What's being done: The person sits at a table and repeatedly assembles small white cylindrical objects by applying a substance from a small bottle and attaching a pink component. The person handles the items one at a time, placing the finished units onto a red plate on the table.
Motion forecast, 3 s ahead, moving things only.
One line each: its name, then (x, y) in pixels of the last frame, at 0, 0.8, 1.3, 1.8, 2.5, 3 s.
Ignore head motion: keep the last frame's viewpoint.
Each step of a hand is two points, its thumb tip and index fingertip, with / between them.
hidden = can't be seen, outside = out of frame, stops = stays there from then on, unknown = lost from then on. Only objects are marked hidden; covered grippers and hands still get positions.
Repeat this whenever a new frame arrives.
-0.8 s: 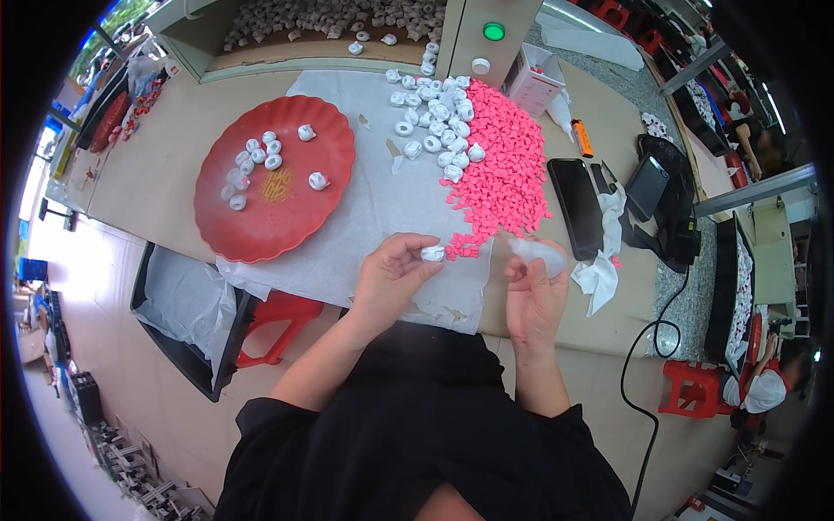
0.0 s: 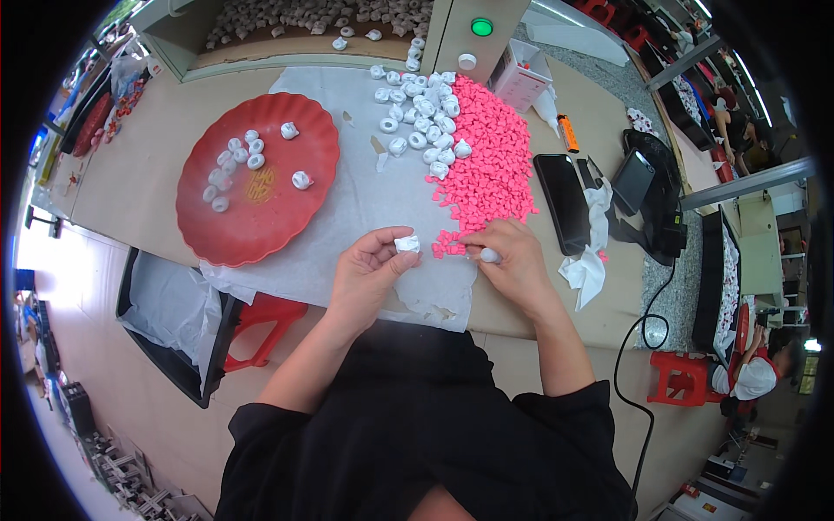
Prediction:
small white cylindrical piece: (407, 244) (412, 248) (423, 253) (426, 261) stops
small translucent glue bottle: (491, 255) (492, 255) (488, 263) (474, 263) stops
small pink component: hidden hidden (447, 260) (435, 263) (430, 260) hidden
left hand: (413, 256)/(412, 231) (416, 262)/(416, 235) (420, 264)/(429, 241) (420, 271)/(434, 250) stops
right hand: (478, 255)/(472, 242) (482, 257)/(477, 246) (450, 265)/(460, 258) (437, 269)/(445, 255) (433, 260)/(434, 251) (435, 263)/(439, 260)

